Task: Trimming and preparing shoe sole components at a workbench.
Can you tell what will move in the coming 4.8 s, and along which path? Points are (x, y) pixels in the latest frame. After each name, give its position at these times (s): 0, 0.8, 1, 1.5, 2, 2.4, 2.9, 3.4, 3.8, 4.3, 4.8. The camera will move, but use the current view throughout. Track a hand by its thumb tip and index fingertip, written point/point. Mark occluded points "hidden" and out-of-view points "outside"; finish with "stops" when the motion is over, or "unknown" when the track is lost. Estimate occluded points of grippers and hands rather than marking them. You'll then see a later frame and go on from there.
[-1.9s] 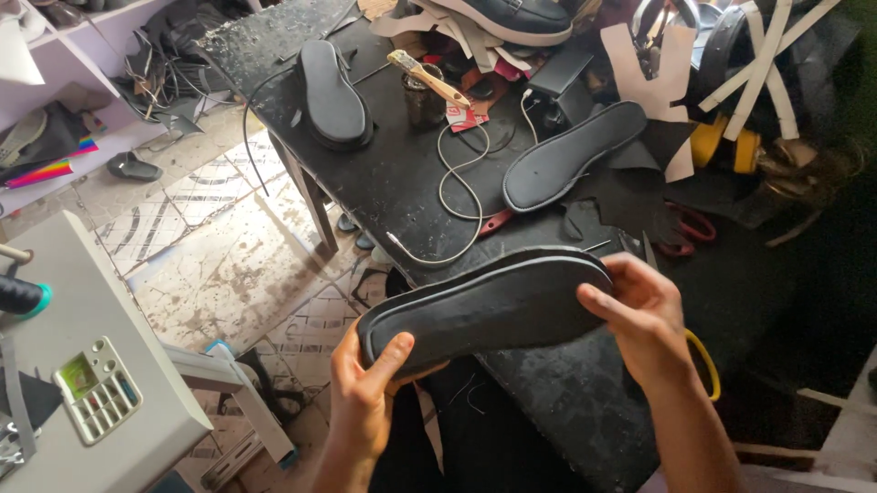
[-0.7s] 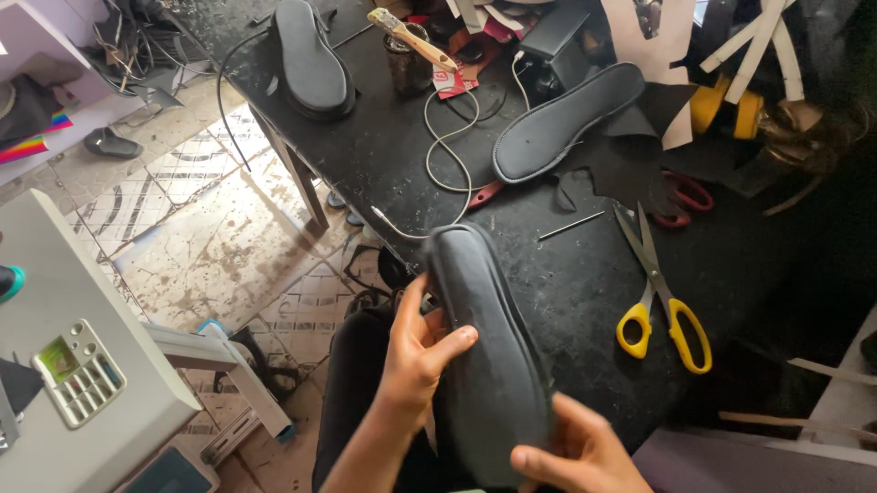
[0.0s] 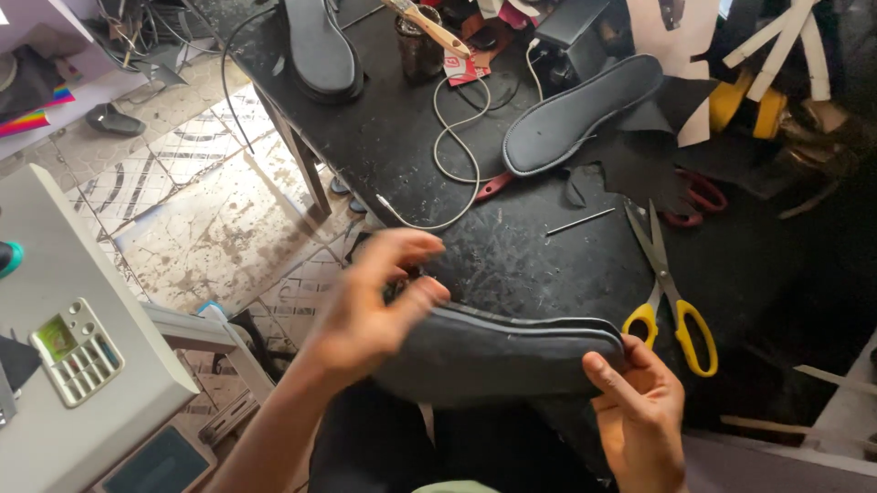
black padded insole stacked on a sole: (493, 353) (453, 326) (454, 316) (454, 317) (438, 314) (473, 325) (478, 326) (470, 326) (471, 327) (459, 331) (431, 343)
left hand: (438, 306)/(434, 251) (386, 301)/(369, 276) (380, 294)/(374, 275) (367, 301)/(362, 273) (355, 286)/(366, 253) (363, 289)/(393, 277) (374, 301)/(384, 343) (366, 290)/(396, 293) (366, 293)/(389, 321) (356, 295)/(371, 319) (295, 283)/(315, 277)
right hand: (594, 358)/(594, 335) (556, 355)/(544, 331) (558, 346)/(547, 322) (569, 367)/(558, 336) (541, 376)/(534, 351) (583, 384)/(572, 353) (585, 379)/(573, 351) (580, 381)/(573, 354) (582, 378)/(572, 353) (575, 378)/(566, 350) (584, 383)/(543, 352)

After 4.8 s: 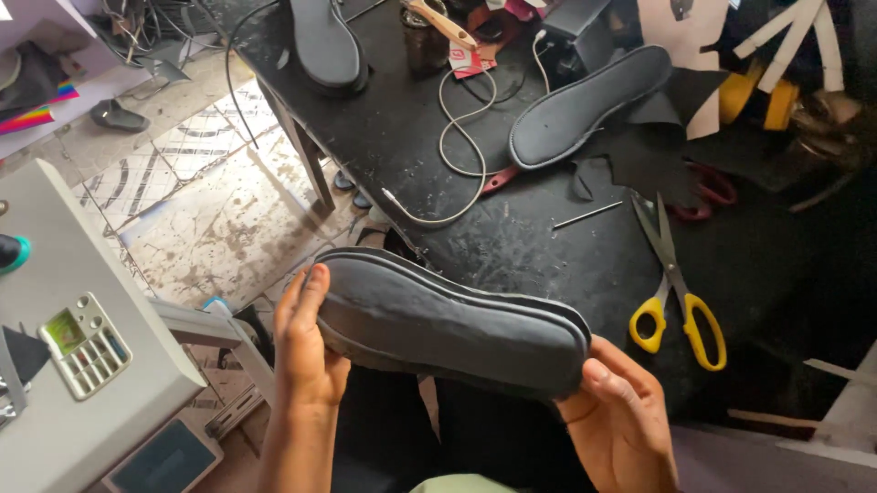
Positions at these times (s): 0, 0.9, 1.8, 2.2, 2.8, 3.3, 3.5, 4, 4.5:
black padded insole stacked on a sole: (449, 326) (447, 322) (493, 321) (491, 317) (484, 320) (485, 330) (491, 319) (504, 276) (517, 261)
left hand: (317, 267)/(336, 262) (318, 278)/(341, 275) (380, 311)/(392, 300) (371, 302)/(384, 319) (388, 312)/(385, 286) (393, 320)/(383, 293) (405, 302)/(398, 276) (425, 255)/(422, 237) (454, 252)/(426, 230)
right hand: (599, 364)/(558, 336) (584, 359)/(559, 333) (636, 338)/(610, 317) (644, 335)/(619, 321) (644, 337)/(620, 326) (623, 346)/(624, 334) (618, 337)/(614, 322) (617, 299)/(636, 266) (606, 276)/(620, 255)

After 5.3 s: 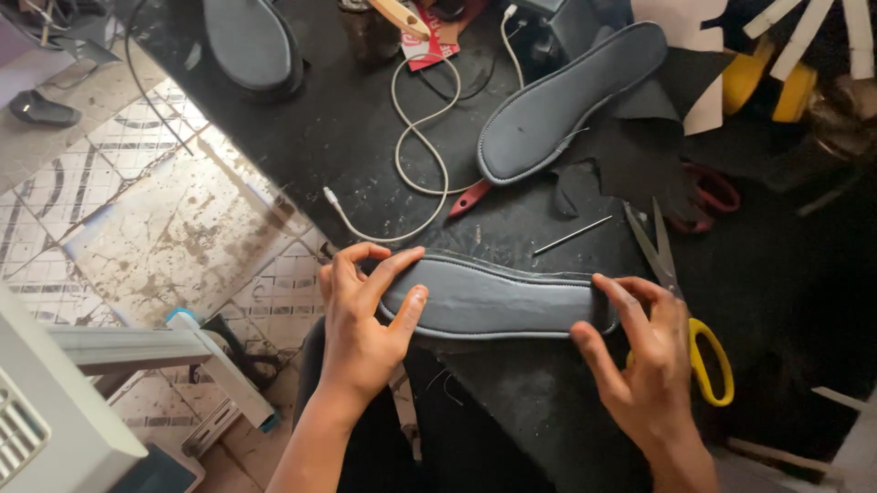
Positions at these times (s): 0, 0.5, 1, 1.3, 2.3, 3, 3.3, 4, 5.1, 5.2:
left hand: (423, 296)/(421, 256) (426, 288)/(423, 247) (428, 284)/(425, 242) (430, 285)/(427, 242) (427, 301)/(440, 275) (529, 376)/(572, 337) (530, 378)/(574, 337) (514, 343)/(518, 309) (384, 285)/(370, 278) (385, 285)/(370, 277)
right hand: (575, 329)/(600, 278) (563, 345)/(599, 275) (562, 345)/(599, 277) (561, 343)/(596, 276) (575, 335)/(612, 281) (640, 380)/(633, 356) (640, 390)/(628, 359) (536, 340)/(536, 299) (495, 337)/(491, 285) (497, 338)/(492, 285)

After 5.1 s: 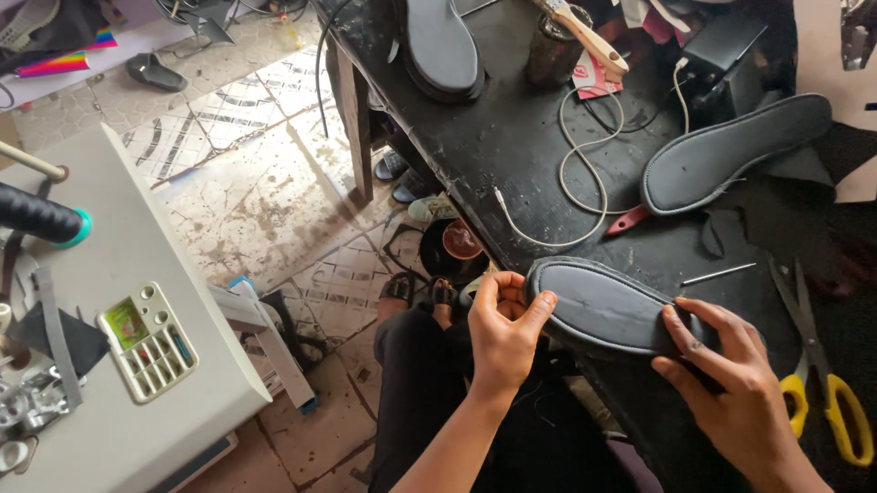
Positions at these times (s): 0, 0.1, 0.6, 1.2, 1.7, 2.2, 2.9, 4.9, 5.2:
black padded insole stacked on a sole: (617, 311) (617, 311) (628, 315) (660, 343) stops
left hand: (551, 294)/(531, 286) (551, 294)/(530, 285) (548, 296)/(528, 294) (490, 382)/(480, 355) (447, 462)/(446, 409) (422, 484)/(397, 414) outside/(411, 443) outside outside
right hand: (657, 362)/(663, 312) (657, 363)/(663, 312) (653, 363)/(661, 318) outside/(535, 461) outside/(463, 428) (442, 473)/(458, 406) (462, 457)/(412, 402) unknown

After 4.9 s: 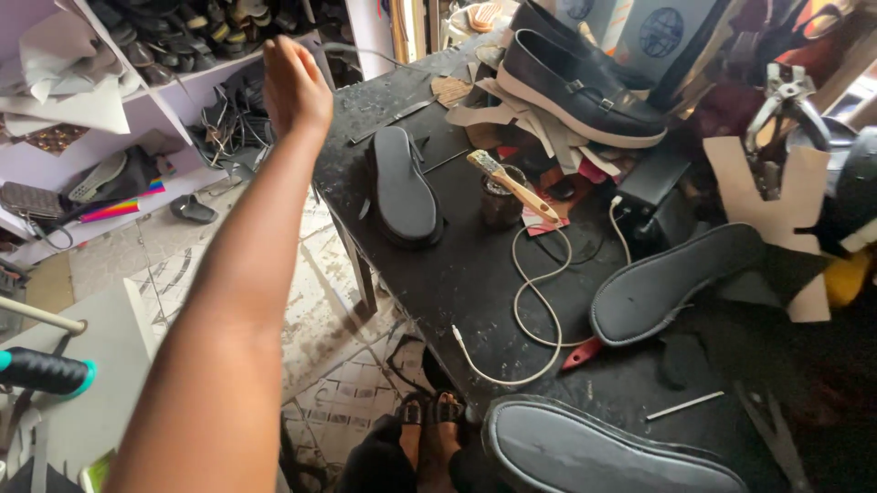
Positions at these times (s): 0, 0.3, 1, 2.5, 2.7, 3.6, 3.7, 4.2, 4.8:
black padded insole stacked on a sole: (606, 455) (606, 455) (606, 455) (606, 450) (587, 446) (559, 438) stops
thin black strip: (362, 52) (336, 33) outside hidden outside outside outside outside (723, 450)
left hand: (304, 52)/(297, 53) (262, 20)/(251, 15) outside (511, 432)/(480, 407) (494, 417)/(469, 390) outside/(669, 485) outside/(678, 491) outside outside/(670, 481)

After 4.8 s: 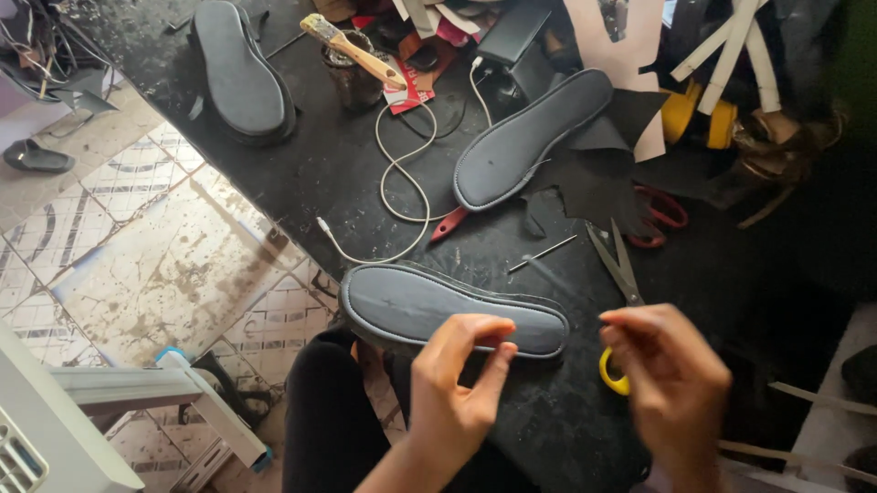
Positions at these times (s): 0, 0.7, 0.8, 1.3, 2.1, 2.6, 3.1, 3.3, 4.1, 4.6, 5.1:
thin black strip: (565, 290) (552, 279) (548, 313) (608, 272) (554, 265) (547, 278) (546, 289) (548, 290) (550, 298) stops
large yellow-handled scissors: (633, 301) (633, 301) (637, 310) (645, 253) stops
left hand: (509, 345)/(505, 323) (494, 340)/(495, 309) (495, 333)/(495, 308) (490, 333)/(494, 305) (492, 326)/(497, 297) (504, 328)/(491, 302) (503, 314)/(504, 291) (502, 317)/(504, 291) (506, 326)/(510, 290) (520, 325)/(510, 292) (527, 322)/(510, 292)
right hand: (609, 334)/(607, 318) (592, 301)/(593, 292) (592, 326)/(592, 318) (647, 304)/(653, 295) (596, 279)/(591, 264) (596, 286)/(593, 273) (597, 303)/(594, 278) (598, 306)/(595, 280) (602, 311)/(596, 288) (607, 318)/(603, 295) (606, 311)/(597, 296)

